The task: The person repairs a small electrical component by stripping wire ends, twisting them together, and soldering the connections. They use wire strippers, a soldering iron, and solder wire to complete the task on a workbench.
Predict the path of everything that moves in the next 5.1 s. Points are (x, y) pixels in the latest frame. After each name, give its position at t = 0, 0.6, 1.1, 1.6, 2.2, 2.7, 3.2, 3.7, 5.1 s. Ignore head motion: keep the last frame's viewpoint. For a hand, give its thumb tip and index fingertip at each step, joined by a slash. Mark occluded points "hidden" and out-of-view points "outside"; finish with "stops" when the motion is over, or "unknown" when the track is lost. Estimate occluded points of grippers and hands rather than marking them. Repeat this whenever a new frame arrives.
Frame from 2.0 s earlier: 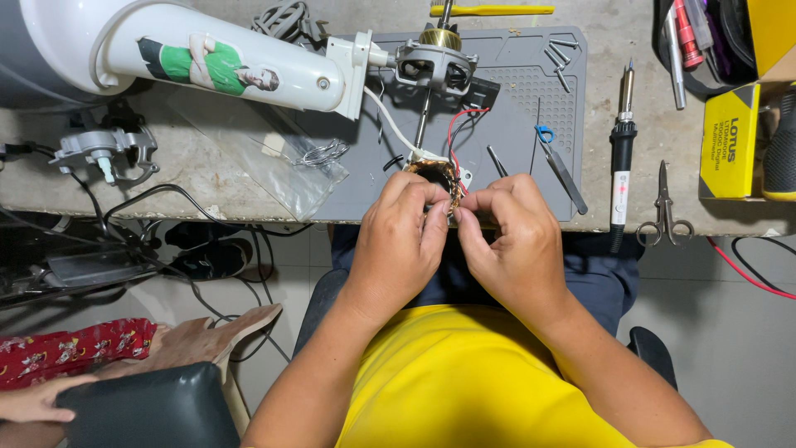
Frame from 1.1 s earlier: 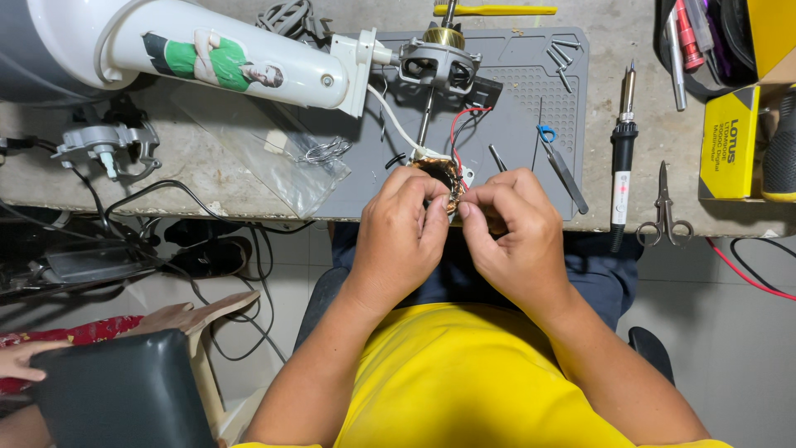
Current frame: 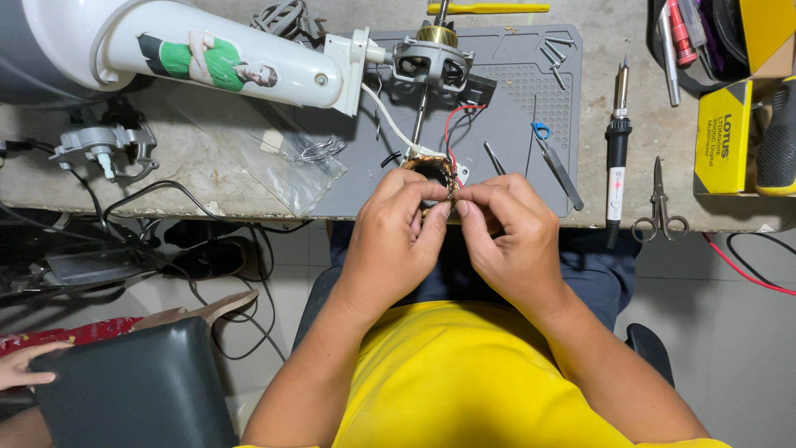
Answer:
small metal scissors: (659, 204) (659, 204) (659, 204) (659, 204) (687, 205) (673, 208) (481, 255) (475, 231) (471, 222)
left hand: (440, 205)/(443, 196) (447, 208)/(445, 200) (439, 199)/(440, 193) (445, 198)/(446, 194) (457, 199)/(457, 198) (449, 197)/(454, 197) (438, 198)/(442, 198) stops
right hand: (465, 197)/(454, 193) (469, 197)/(470, 193) (476, 202)/(473, 197) (511, 206)/(500, 201) (690, 224)/(694, 211) (664, 233)/(682, 191) (487, 292)/(473, 243) (481, 263)/(469, 221) (483, 253)/(471, 222)

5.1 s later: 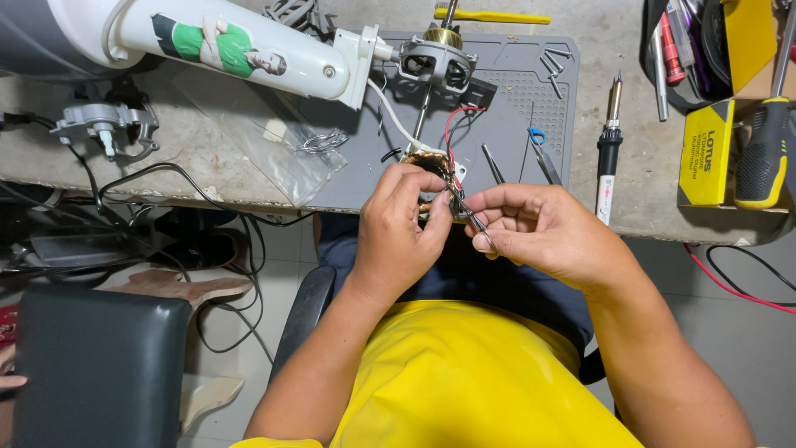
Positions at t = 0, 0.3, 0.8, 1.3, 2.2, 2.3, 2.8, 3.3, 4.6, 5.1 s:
small metal scissors: (470, 217) (470, 215) (468, 212) (468, 211) (629, 207) (653, 205) (680, 215) (649, 199) stops
left hand: (439, 193)/(440, 189) (438, 191)/(441, 189) (441, 189)/(443, 190) (440, 190)/(442, 193) (527, 213)/(522, 218) (582, 223)/(573, 229) (648, 206)/(690, 170) (565, 251)/(573, 233) (443, 198)/(448, 183) (445, 199)/(451, 194)
right hand: (481, 246)/(470, 216) (482, 244)/(471, 217) (469, 240)/(458, 216) (462, 240)/(456, 212) (605, 233)/(627, 184) (624, 226)/(662, 190) (660, 226)/(692, 205) (636, 217)/(650, 195) (475, 206)/(472, 192) (474, 205)/(465, 195)

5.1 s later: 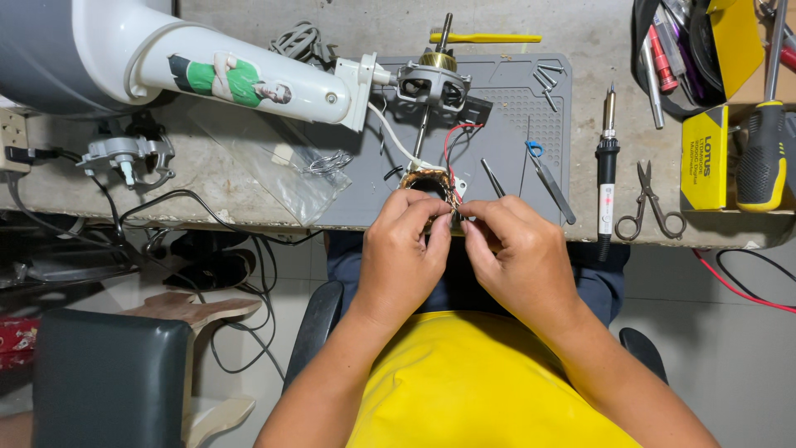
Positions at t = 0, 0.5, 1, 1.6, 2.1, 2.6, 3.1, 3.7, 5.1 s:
left hand: (442, 216)/(447, 211) (444, 216)/(447, 208) (446, 209)/(452, 204) (449, 208)/(457, 188) (451, 207)/(459, 199) (450, 208)/(459, 199) (447, 208)/(455, 199) (441, 208)/(443, 197) (447, 213)/(451, 204)
right hand: (470, 220)/(461, 212) (469, 219)/(461, 213) (472, 218)/(463, 213) (473, 217)/(464, 211) (496, 207)/(475, 207) (471, 211)/(466, 202) (465, 206)/(465, 206) (466, 207)/(467, 205) (473, 209)/(461, 206)

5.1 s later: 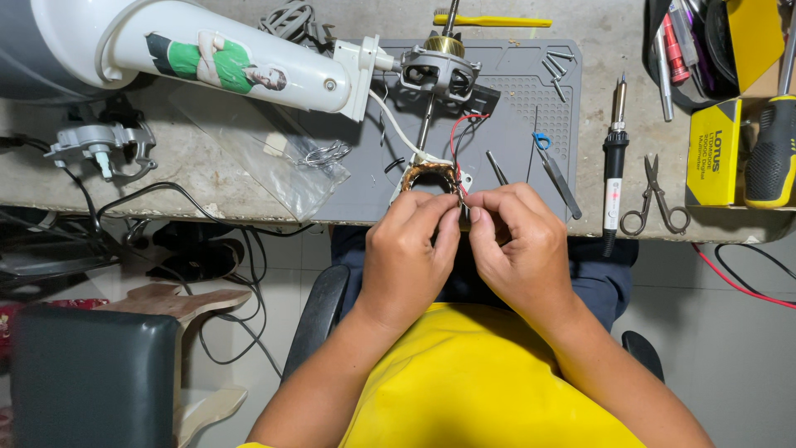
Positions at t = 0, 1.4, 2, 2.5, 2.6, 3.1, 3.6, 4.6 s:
left hand: (453, 210)/(457, 201) (448, 209)/(456, 210) (443, 210)/(453, 214) stops
right hand: (480, 206)/(468, 202) (473, 210)/(474, 199) (467, 196)/(458, 197) (466, 195)/(461, 199) (467, 196)/(462, 202) (476, 197)/(466, 202) (467, 197)/(460, 202) (474, 206)/(466, 214)

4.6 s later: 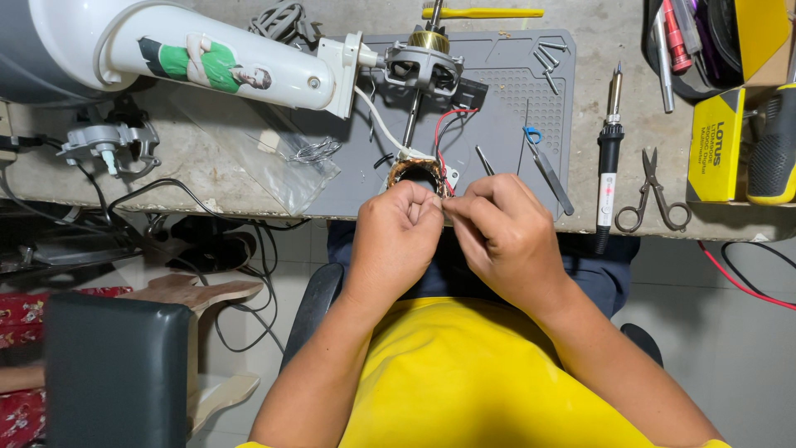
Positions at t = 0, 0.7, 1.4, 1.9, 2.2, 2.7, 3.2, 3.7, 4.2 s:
left hand: (432, 205)/(440, 212) (428, 205)/(438, 209) (433, 213)/(443, 211) (439, 213)/(444, 205) (439, 213)/(445, 205) (444, 217)/(448, 208) (430, 218)/(438, 211) stops
right hand: (458, 202)/(449, 209) (441, 232)/(445, 205) (459, 216)/(446, 208) (458, 217)/(447, 209) (461, 217)/(445, 209) (462, 218)/(445, 210) (463, 217)/(445, 208) (451, 211)/(443, 202) (454, 208)/(446, 201)

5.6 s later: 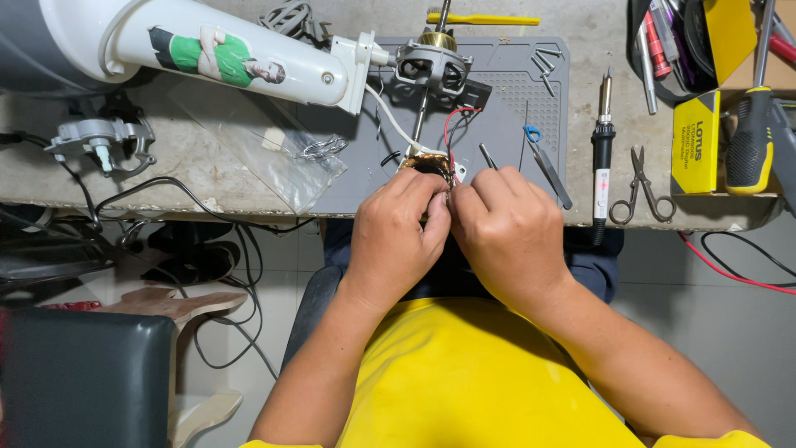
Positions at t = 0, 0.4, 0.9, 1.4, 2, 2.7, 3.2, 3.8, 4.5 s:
left hand: (440, 194)/(444, 193) (436, 195)/(443, 193) (441, 199)/(448, 173) (457, 192)/(462, 188) (453, 193)/(461, 193) (456, 187)/(463, 188) stops
right hand: (463, 190)/(468, 200) (461, 198)/(462, 196) (467, 205)/(469, 193) (473, 200)/(473, 198) (477, 214)/(481, 199) (477, 205)/(475, 195) (478, 196)/(471, 193) (469, 197)/(468, 192) (466, 210)/(473, 187)

